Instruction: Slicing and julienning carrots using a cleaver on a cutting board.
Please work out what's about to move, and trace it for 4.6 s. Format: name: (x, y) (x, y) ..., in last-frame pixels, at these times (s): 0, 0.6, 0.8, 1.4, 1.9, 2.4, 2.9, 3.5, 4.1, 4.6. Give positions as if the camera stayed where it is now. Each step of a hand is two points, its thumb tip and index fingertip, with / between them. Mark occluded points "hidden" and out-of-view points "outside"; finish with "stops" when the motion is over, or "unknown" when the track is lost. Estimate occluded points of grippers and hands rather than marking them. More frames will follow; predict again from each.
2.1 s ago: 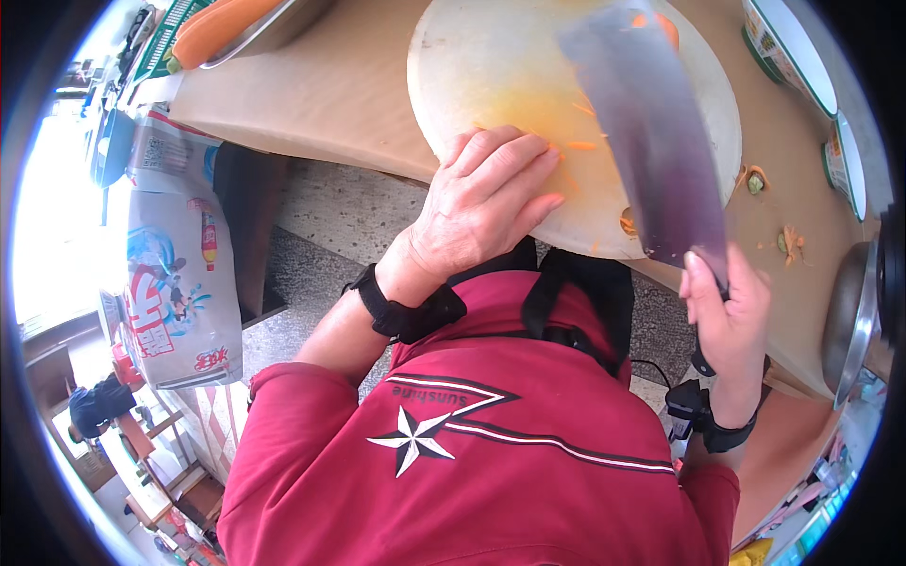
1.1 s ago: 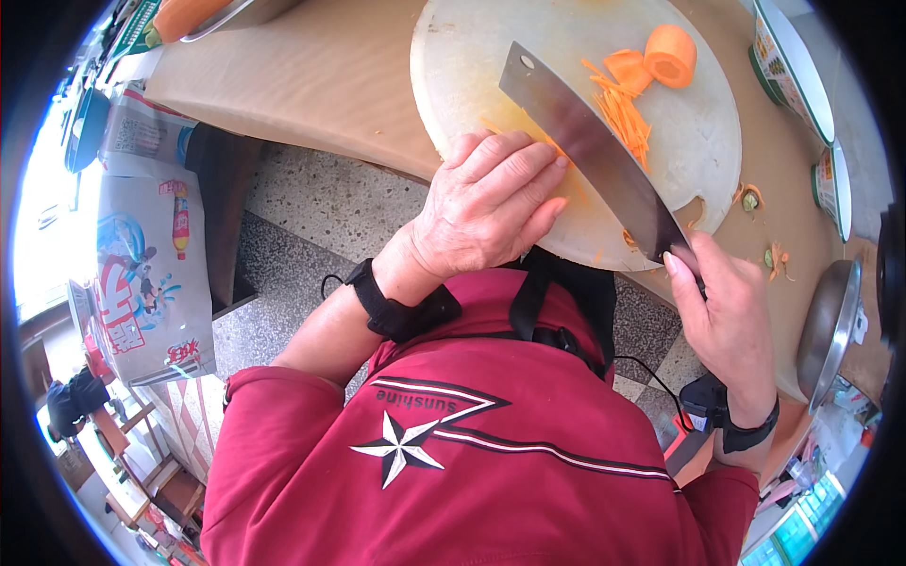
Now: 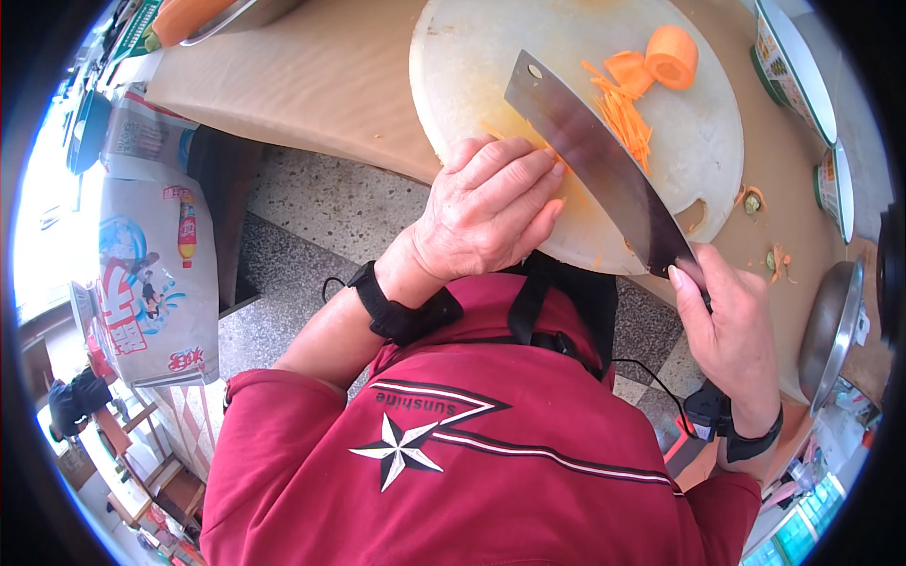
steel cleaver with black handle: (612, 173) (604, 165) (572, 132) (630, 136) (614, 168) (652, 147) (648, 180) (639, 181) (629, 189) (620, 187)
left hand: (547, 197)/(558, 169) (548, 198)/(560, 170) (549, 200)/(561, 171) (545, 202)/(556, 175) (541, 211)/(551, 175) (538, 207)/(546, 177) (528, 189)/(522, 142) (526, 186)/(537, 152) (532, 195)/(540, 171) unknown
right hand: (678, 275)/(681, 258) (671, 261)/(683, 262) (646, 220)/(660, 220) (681, 231)/(692, 248) (669, 270)/(682, 266) (683, 239)/(691, 247) (686, 272)/(679, 272) (681, 273)/(671, 272) (675, 279)/(673, 292) (665, 276)/(668, 295)

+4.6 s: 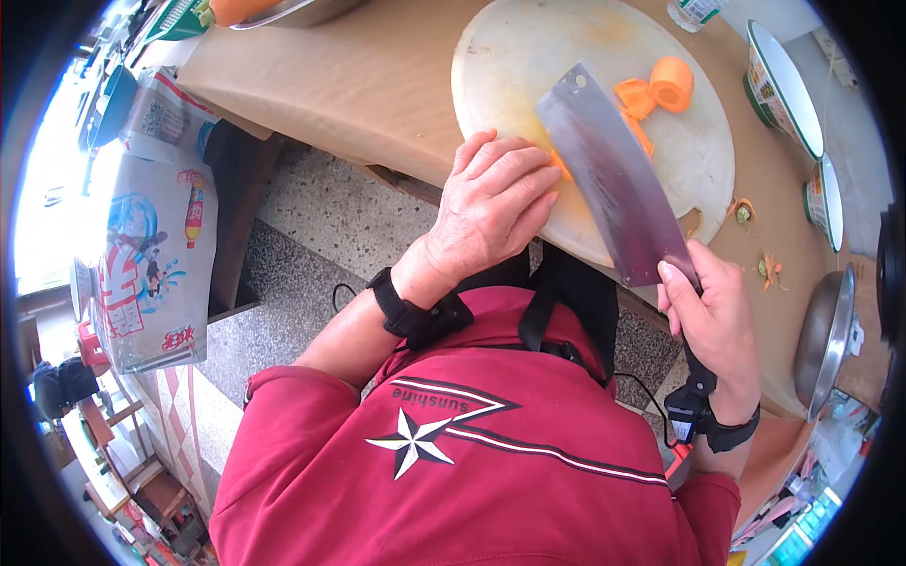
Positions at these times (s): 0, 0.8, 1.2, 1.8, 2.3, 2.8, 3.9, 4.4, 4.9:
steel cleaver with black handle: (623, 188) (655, 182) (618, 186) (597, 181) (610, 126) (595, 163) (593, 147) (584, 154) (610, 128)
right hand: (664, 266)/(667, 285) (685, 267)/(681, 267) (664, 278)/(669, 275) (649, 283)/(659, 276) (649, 205)/(659, 212) (645, 256)/(651, 245) (646, 231)/(659, 234) (633, 240)/(645, 240) (650, 203)/(663, 211)

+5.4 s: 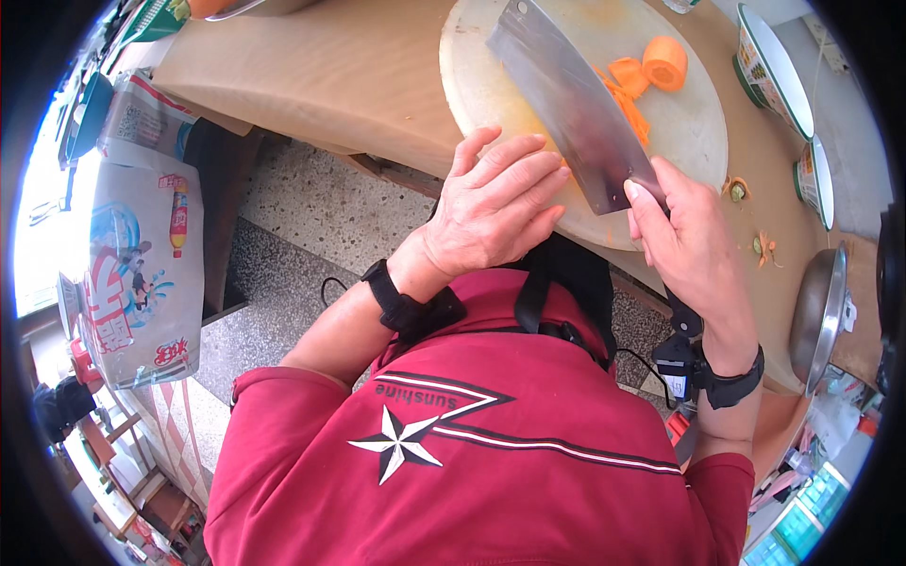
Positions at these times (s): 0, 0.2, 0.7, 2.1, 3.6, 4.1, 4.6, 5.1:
steel cleaver with black handle: (583, 117) (581, 118) (593, 137) (593, 133) (598, 138) (587, 145) (625, 104) (647, 130)
right hand: (629, 191)/(646, 201) (630, 188)/(646, 199) (644, 222)/(655, 224) (647, 217)/(658, 220) (649, 220)/(663, 230) (635, 228)/(648, 233) (655, 162)/(660, 175) (673, 188)/(657, 193)

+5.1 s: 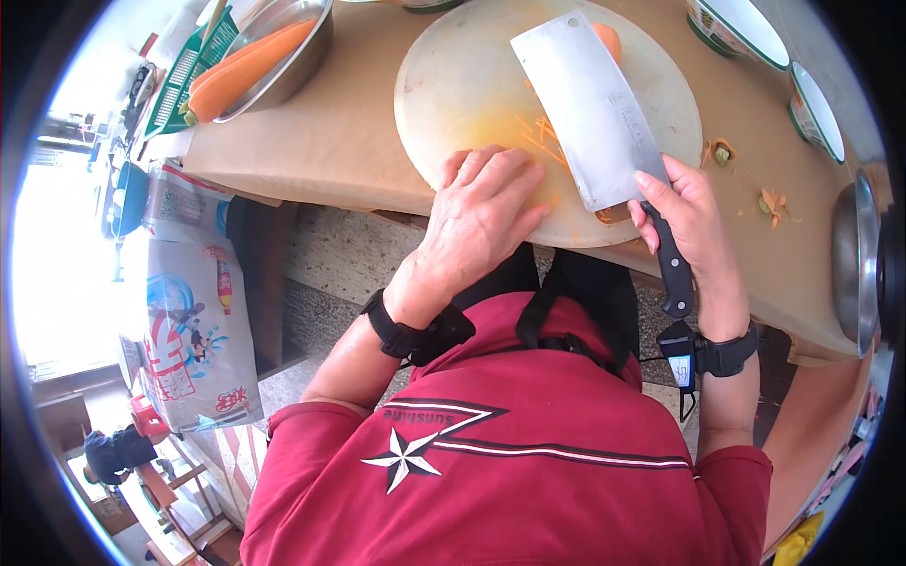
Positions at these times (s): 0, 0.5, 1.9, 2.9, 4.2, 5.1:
steel cleaver with black handle: (597, 125) (589, 129) (619, 214) (619, 214) (621, 218) (636, 162)
left hand: (535, 209)/(539, 167) (498, 156)/(512, 143) (527, 142)/(542, 131) (538, 122)/(547, 115) (494, 139)/(499, 128) (490, 137)/(496, 126)
right hand: (638, 172)/(628, 182) (628, 208)/(626, 207) (686, 241)/(684, 216) (685, 241)/(681, 214) (691, 243)/(681, 222) (699, 213)/(696, 192)

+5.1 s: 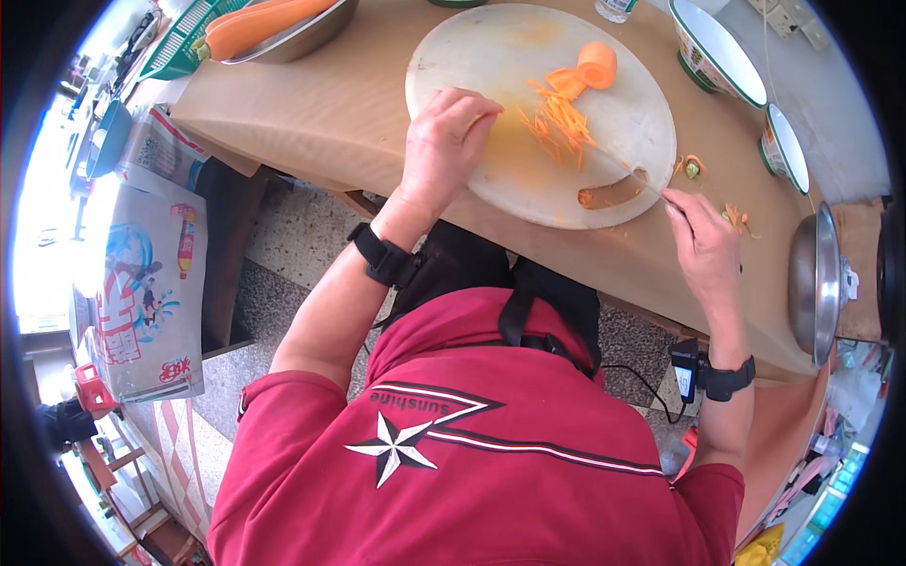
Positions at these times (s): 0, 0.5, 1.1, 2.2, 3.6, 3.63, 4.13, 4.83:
steel cleaver with black handle: (617, 163) (572, 136) (550, 139) (535, 139) (620, 118) (619, 117) (586, 122) (538, 131)
left hand: (490, 120)/(497, 111) (523, 178)/(529, 160) (517, 182)/(521, 157) (513, 182)/(521, 157) (506, 133)/(521, 128) (500, 140)/(516, 134) (498, 167)/(507, 154) (509, 182)/(510, 155)
right hand: (670, 212)/(669, 194) (630, 201)/(624, 204) (622, 200)/(619, 197) (608, 185)/(617, 188) (644, 169)/(624, 168) (643, 170)/(624, 168) (624, 181)/(614, 195) (596, 194)/(593, 204)

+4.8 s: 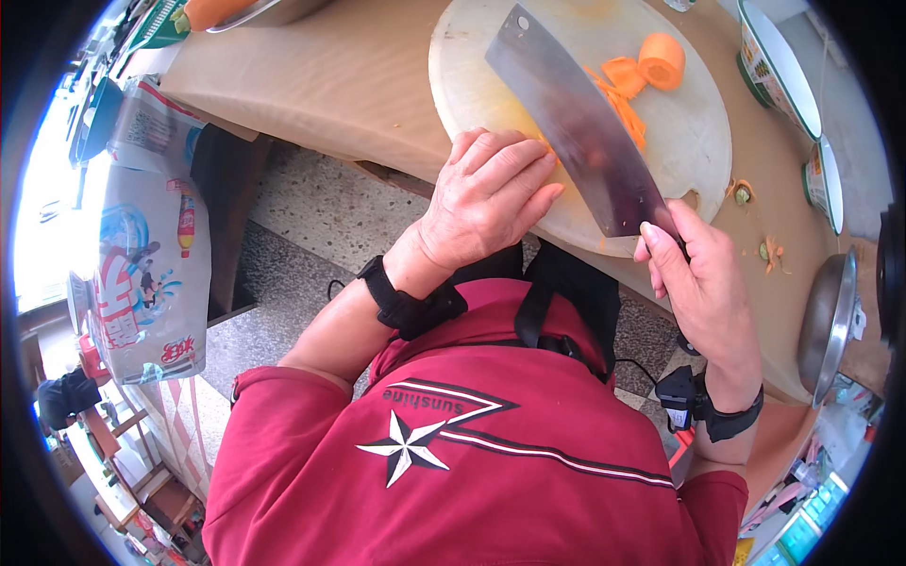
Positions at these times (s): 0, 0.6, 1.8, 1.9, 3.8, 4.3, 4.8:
steel cleaver with black handle: (592, 136) (586, 135) (691, 116) (692, 118) (693, 130) stops
left hand: (546, 187)/(553, 158) (547, 181)/(554, 159) (570, 163)/(599, 146) (572, 161)/(601, 147) (530, 103)/(553, 97) (530, 91)/(547, 87) (549, 86)/(546, 82)
right hand: (649, 226)/(642, 233) (639, 225)/(650, 234) (709, 186)/(689, 184) (708, 186)/(689, 184) (709, 194)/(692, 179) stops

